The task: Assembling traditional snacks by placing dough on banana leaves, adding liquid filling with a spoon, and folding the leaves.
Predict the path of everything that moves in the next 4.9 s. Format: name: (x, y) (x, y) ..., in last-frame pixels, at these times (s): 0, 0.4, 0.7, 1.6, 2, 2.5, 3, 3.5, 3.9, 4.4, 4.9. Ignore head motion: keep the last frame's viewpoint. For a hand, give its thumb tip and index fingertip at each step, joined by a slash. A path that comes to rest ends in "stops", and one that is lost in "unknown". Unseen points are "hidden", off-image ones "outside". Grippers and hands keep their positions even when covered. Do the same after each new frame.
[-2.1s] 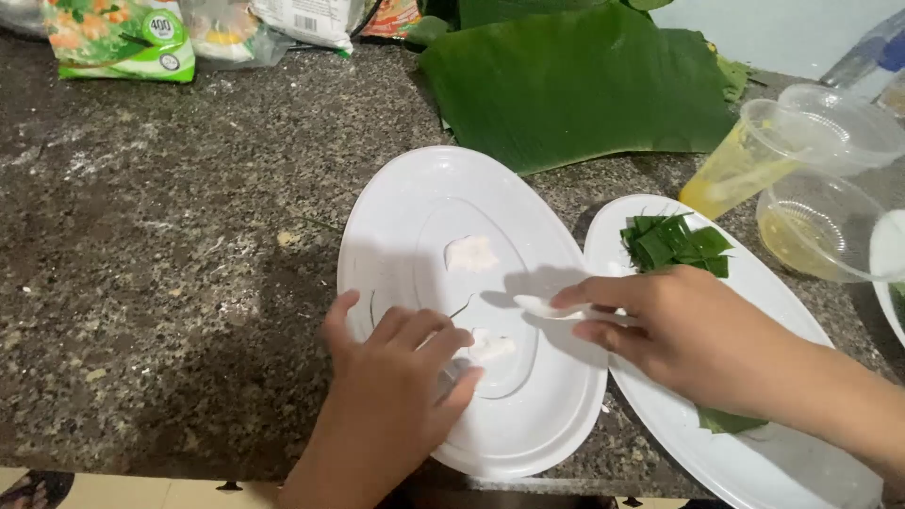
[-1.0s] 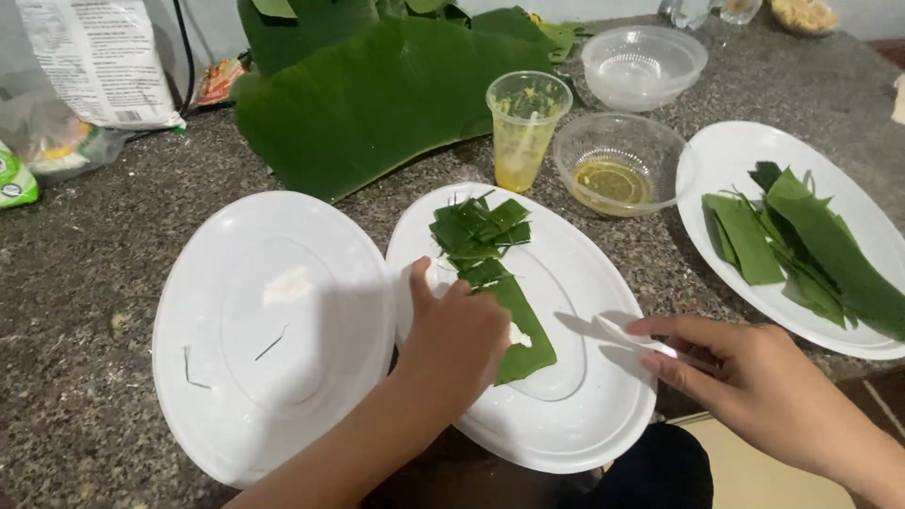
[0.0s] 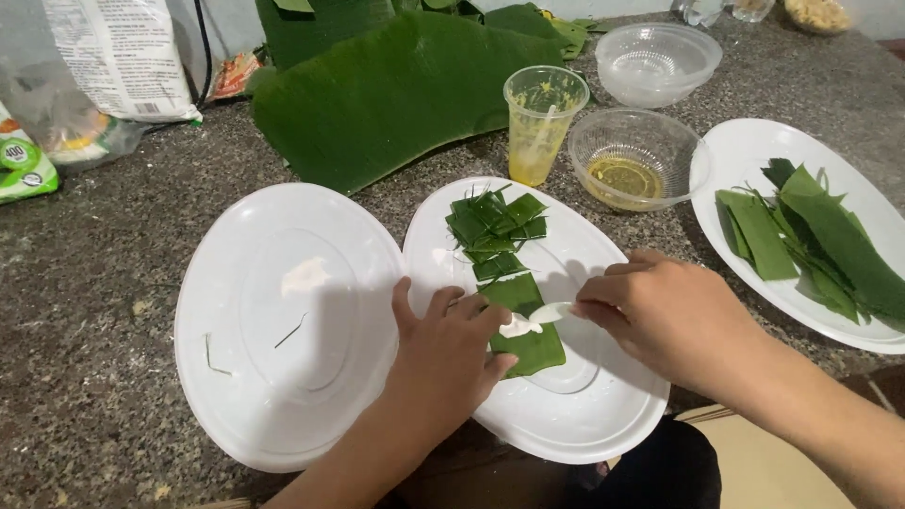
white plastic spoon: (567, 310) (631, 254) (649, 219) (598, 283) stops
clear plastic cup of yellow filling: (540, 126) (540, 126) (540, 126) (537, 108) (550, 221) (555, 250) (587, 260) (557, 174) (514, 115) (517, 124) (517, 124)
white plastic spoon with yellow stains: (540, 133) (540, 133) (540, 133) (524, 136) (524, 233) (576, 243) (601, 241) (677, 189) (675, 246) (580, 294) (567, 289)
left hand: (507, 361)/(503, 323) (506, 356)/(506, 322) (474, 379)/(475, 353) (519, 230)/(445, 97) (572, 240)/(528, 141) (579, 259)/(536, 165) (621, 268)/(579, 176) (532, 241)/(530, 115) (543, 132)/(494, 108) (473, 345)/(520, 314) (486, 341)/(509, 327)
right hand: (580, 315)/(595, 313) (643, 259)/(637, 254) (662, 222)/(649, 232) (580, 143)/(588, 137) (566, 315)/(549, 276) (578, 326)/(587, 264) (626, 265)/(613, 235) (855, 144)/(819, 138) (822, 219)/(795, 213) (634, 250)/(621, 264) (610, 254)/(606, 273)

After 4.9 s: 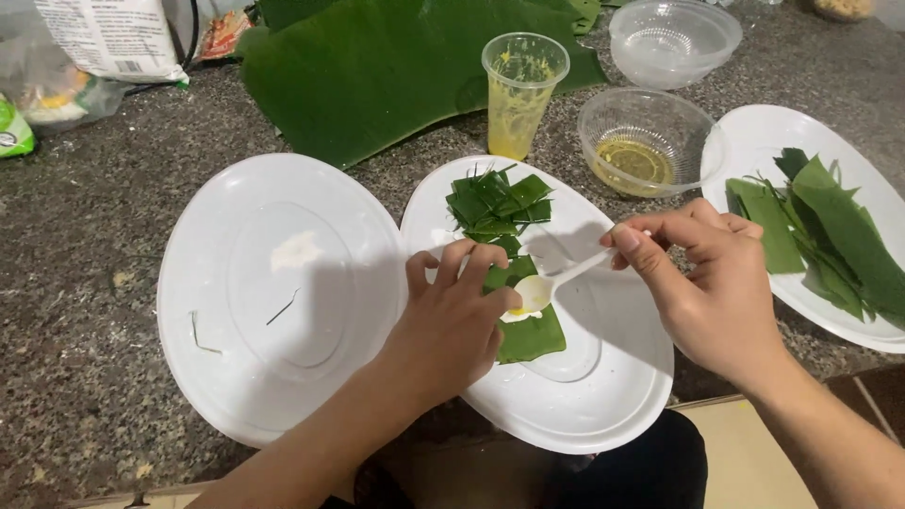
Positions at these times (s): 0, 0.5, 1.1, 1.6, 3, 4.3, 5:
white plastic spoon with yellow stains: (568, 274) (571, 278) (521, 105) stops
rectangular banana leaf wrapper: (527, 322) (527, 322) (527, 322) (523, 313) (582, 356) (606, 350) (620, 333)
left hand: (481, 325)/(506, 311) (477, 320)/(511, 313) (509, 342)/(472, 300) (513, 352)/(485, 300) (566, 351)/(568, 303) (566, 346)/(570, 335) (598, 352)/(590, 304)
right hand: (616, 238)/(610, 259) (620, 238)/(613, 261) (566, 62)/(572, 36) (537, 294)/(536, 305) (623, 325)/(590, 316) (642, 351)/(602, 340) (615, 357)/(602, 322)

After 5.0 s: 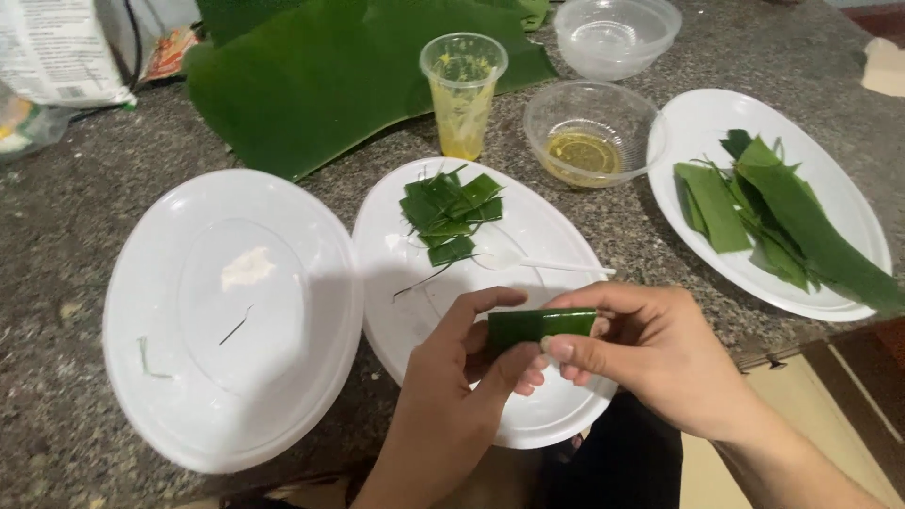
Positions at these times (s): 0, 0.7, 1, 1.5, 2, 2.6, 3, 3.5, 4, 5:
rectangular banana leaf wrapper: (540, 328) (496, 311) (503, 300) (507, 304) (489, 304) (509, 294) (506, 300) (519, 311) (560, 377) (526, 359)
thin banana leaf tie strip: hidden hidden hidden hidden (757, 125) outside hidden hidden hidden (541, 342)
left hand: (532, 348)/(527, 300) (498, 325)/(498, 317) (513, 319)/(518, 310) (511, 323)/(523, 317) (495, 319)/(505, 320) (516, 314)/(522, 305) (515, 319)/(530, 305) (513, 317)/(519, 349) (546, 368)/(543, 396) (526, 363)/(521, 329)
right hand: (553, 350)/(541, 317) (735, 179)/(744, 188) (769, 154)/(756, 166) (730, 156)/(715, 160) (769, 102)/(757, 108) outside/(880, 20) (527, 307)/(530, 286) (523, 331)/(559, 212) (570, 376)/(578, 387) (542, 327)/(543, 348)

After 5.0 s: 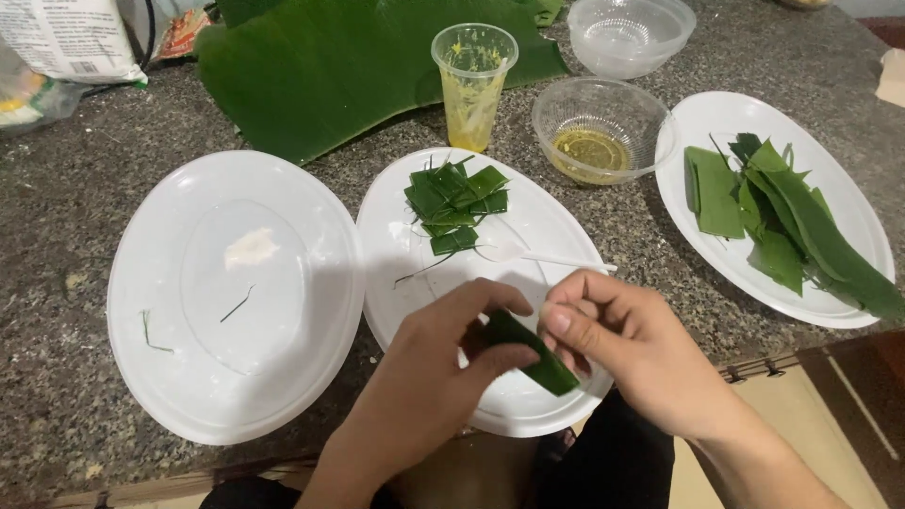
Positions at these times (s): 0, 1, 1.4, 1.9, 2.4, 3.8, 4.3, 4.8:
rectangular banana leaf wrapper: (529, 349) (513, 364) (513, 364) (513, 322) (517, 334) (509, 347) stops
thin banana leaf tie strip: (544, 332) (547, 359) (528, 338) (513, 286) (526, 301) (518, 330) (532, 340) (529, 329)
left hand: (529, 352)/(525, 319) (511, 367)/(509, 256) (509, 370)/(515, 262) (509, 326)/(486, 221) (514, 344)/(508, 286) (510, 349)/(491, 265) (517, 361)/(500, 248) (518, 354)/(493, 236)
right hand: (547, 318)/(546, 339) (536, 342)/(528, 348) (546, 304)/(546, 302) (528, 420)/(546, 404) (561, 335)/(512, 415) (526, 325)/(532, 321) (545, 327)/(535, 319) (539, 317)/(535, 313)

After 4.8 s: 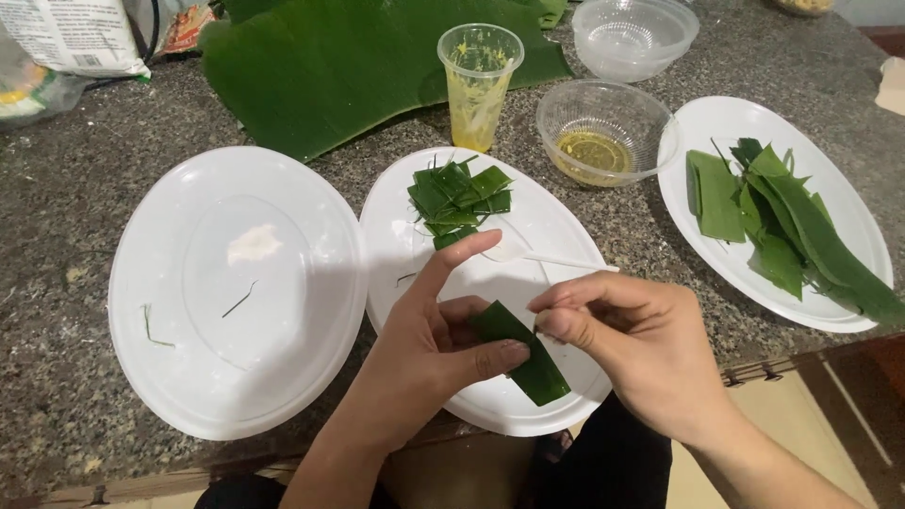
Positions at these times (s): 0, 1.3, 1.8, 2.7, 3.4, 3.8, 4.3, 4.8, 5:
rectangular banana leaf wrapper: (520, 352) (515, 357) (514, 354) (518, 346) (496, 331) (477, 329) (465, 325) (487, 331) (487, 330)
thin banana leaf tie strip: (534, 329) (532, 333) (538, 320) (536, 335) (502, 308) (476, 317) (475, 322) (482, 327) (469, 348)
left hand: (524, 354)/(499, 236) (516, 358)/(506, 243) (517, 358)/(499, 241) (518, 350)/(503, 233) (474, 319)/(502, 299) (469, 332)/(471, 325) (457, 330)/(457, 331) (470, 332)/(471, 340) (466, 323)/(475, 318)
right hand: (544, 318)/(540, 314) (541, 315)/(542, 328) (543, 325)/(552, 305) (555, 337)/(566, 328) (518, 307)/(527, 285) (480, 315)/(486, 299) (488, 323)/(484, 298) (501, 325)/(492, 303) (501, 326)/(492, 303)

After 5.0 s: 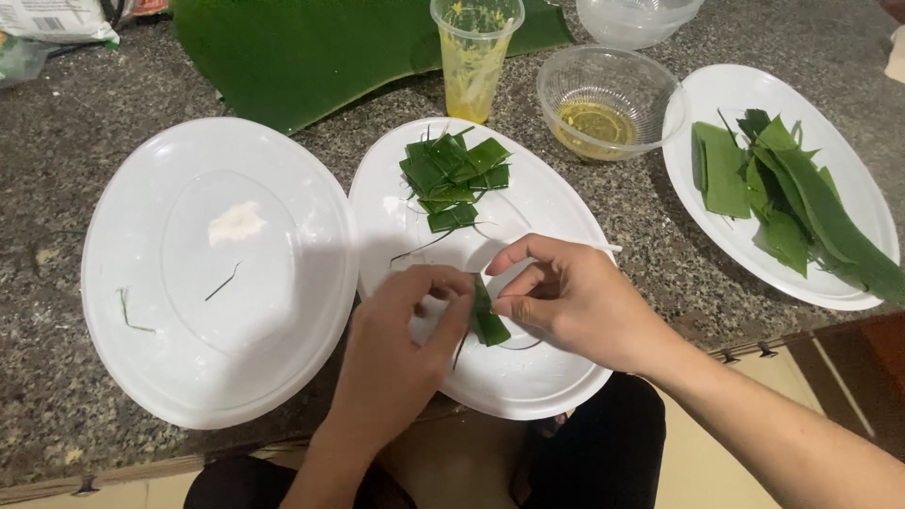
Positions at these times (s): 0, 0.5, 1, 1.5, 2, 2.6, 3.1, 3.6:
rectangular banana leaf wrapper: (485, 311) (485, 319) (481, 317) (487, 323) (497, 319) (508, 329) (497, 312) (513, 320)
thin banana leaf tie strip: (467, 329) (483, 313) (480, 284) (483, 313) (485, 312) (484, 304) (498, 306) (503, 300)
left hand: (464, 304)/(474, 298) (476, 326)/(472, 343) (470, 311)/(470, 269) (476, 322)/(456, 215) (486, 323)/(456, 202) (487, 311)/(404, 186) (489, 316)/(443, 203) (492, 305)/(495, 288)
right hand: (500, 306)/(490, 283) (496, 308)/(484, 283) (500, 308)/(493, 260) (502, 314)/(494, 298) (496, 305)/(511, 256) (506, 319)/(486, 300) (510, 305)/(509, 313) (514, 294)/(514, 310)

